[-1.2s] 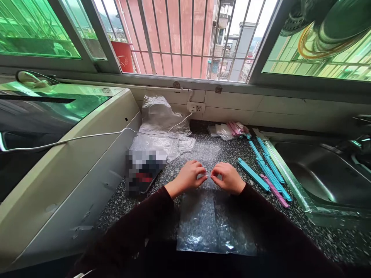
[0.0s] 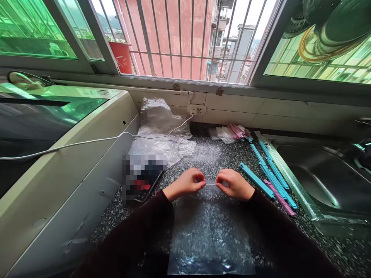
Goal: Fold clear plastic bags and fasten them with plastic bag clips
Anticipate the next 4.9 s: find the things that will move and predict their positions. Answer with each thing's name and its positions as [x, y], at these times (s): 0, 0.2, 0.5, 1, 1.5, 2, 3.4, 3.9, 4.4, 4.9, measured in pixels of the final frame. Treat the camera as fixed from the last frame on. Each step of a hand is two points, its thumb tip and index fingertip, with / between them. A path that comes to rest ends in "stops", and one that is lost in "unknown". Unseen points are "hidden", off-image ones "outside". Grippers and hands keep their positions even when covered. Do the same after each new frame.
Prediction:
clear plastic zip bag: [211, 225] [211, 226] [211, 226] [209, 221] [204, 220] [203, 215] [199, 220] [198, 219] [211, 201] [207, 164]
left hand: [205, 183]/[203, 185] [204, 184]/[204, 186] [205, 185]/[204, 187] [203, 181]/[203, 184] [205, 180]/[203, 183] [205, 178]/[202, 180] [206, 179]/[204, 182] [206, 180]/[205, 184] [199, 170]/[195, 172] [187, 154]/[184, 156]
right hand: [217, 183]/[217, 186] [216, 183]/[217, 186] [216, 183]/[217, 186] [225, 178]/[225, 181] [222, 178]/[223, 182] [224, 176]/[226, 180] [220, 178]/[221, 181] [216, 181]/[218, 183] [223, 172]/[223, 172] [231, 177]/[230, 176]

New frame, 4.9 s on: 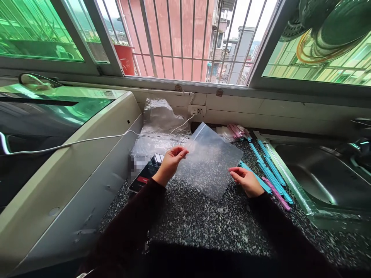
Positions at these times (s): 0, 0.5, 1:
clear plastic zip bag: [208, 161] [212, 163] [214, 156]
right hand: [230, 173]/[229, 173] [238, 169]/[239, 171] [243, 167]/[244, 170]

